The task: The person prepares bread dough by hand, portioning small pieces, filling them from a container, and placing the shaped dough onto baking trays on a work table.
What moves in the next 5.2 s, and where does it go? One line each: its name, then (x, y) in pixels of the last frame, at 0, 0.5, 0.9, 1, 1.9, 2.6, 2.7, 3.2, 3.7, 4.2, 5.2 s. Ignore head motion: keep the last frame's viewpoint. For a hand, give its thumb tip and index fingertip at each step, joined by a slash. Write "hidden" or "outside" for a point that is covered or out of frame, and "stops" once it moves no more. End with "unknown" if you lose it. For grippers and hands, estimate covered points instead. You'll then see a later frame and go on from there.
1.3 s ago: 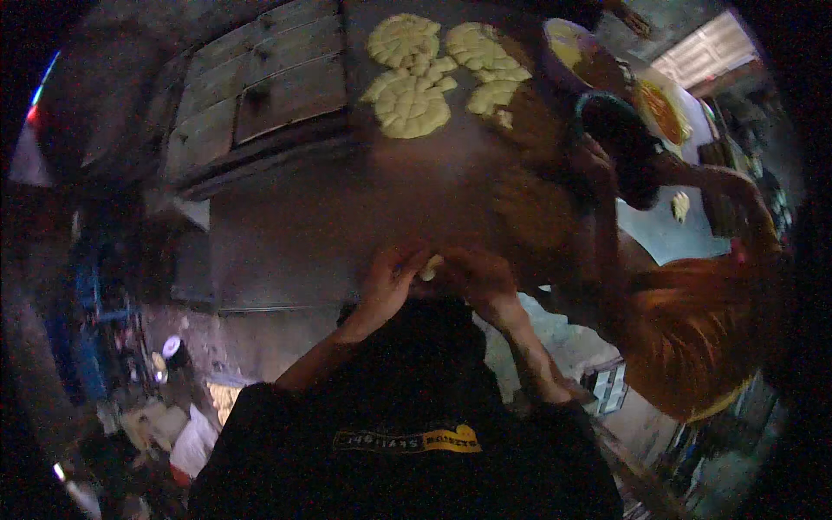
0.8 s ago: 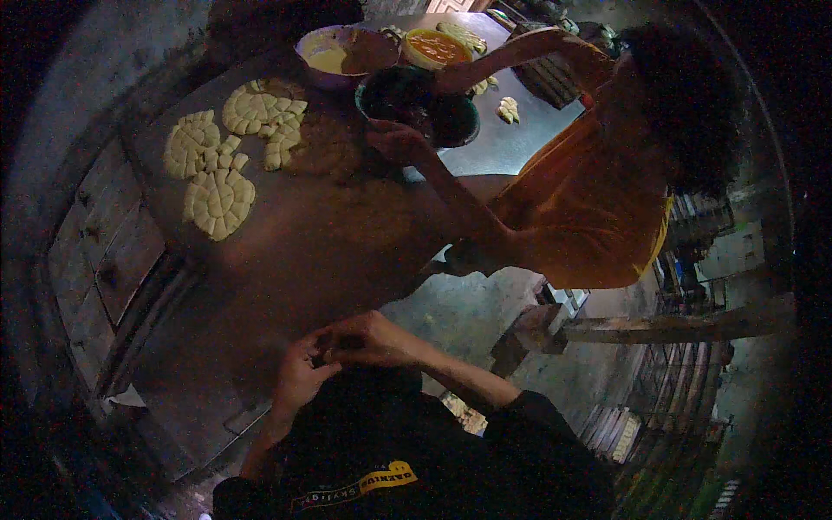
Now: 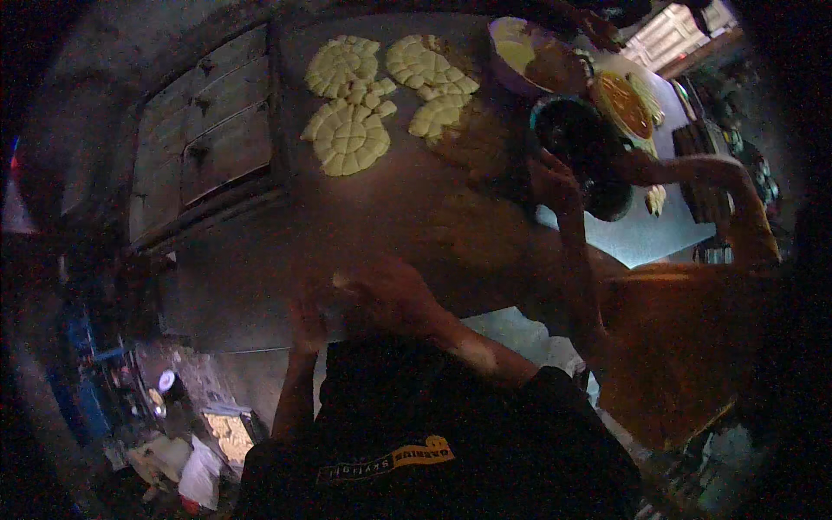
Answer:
small dough piece: (341, 278) (364, 270) stops
small dough piece: hidden hidden (494, 207) (486, 220) (346, 280) (391, 243) (469, 89) (519, 61) (506, 65) (380, 123) (323, 316)
left hand: (317, 294)/(312, 275) (384, 305)/(374, 270) (371, 298)/(371, 272) (369, 295)/(374, 276) (348, 277)/(344, 253) (407, 237)/(378, 196) (381, 204)/(344, 173) (337, 305)/(285, 287) (310, 319)/(259, 300) (304, 296)/(304, 278) (334, 292)/(340, 285)
right hand: (351, 298)/(342, 281) (466, 231)/(466, 218) (507, 213)/(513, 196) (500, 222)/(506, 204) (374, 287)/(367, 255) (417, 224)/(405, 218) (437, 109)/(424, 107) (500, 54)/(503, 60) (494, 61)/(495, 52) (409, 89)/(402, 70) (354, 328)/(340, 315)

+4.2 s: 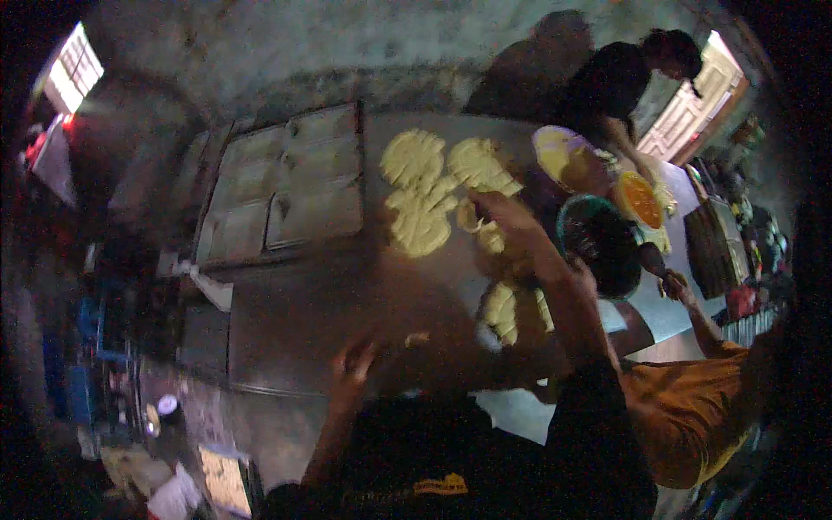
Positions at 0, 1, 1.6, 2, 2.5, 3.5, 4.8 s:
small dough piece: (468, 214) (398, 364) (465, 352) (477, 363) hidden hidden (433, 348)
left hand: (373, 347)/(373, 332) (398, 350)/(404, 345) (451, 350)/(452, 350) (472, 371)/(474, 355) (413, 374)/(417, 363) (321, 348)/(336, 333) (512, 343)/(511, 328)
right hand: (489, 188)/(484, 170) (415, 381)/(406, 368) (475, 363)/(470, 348) (483, 368)/(474, 357) (433, 397)/(419, 384) (409, 345)/(398, 323) (518, 346)/(525, 329)

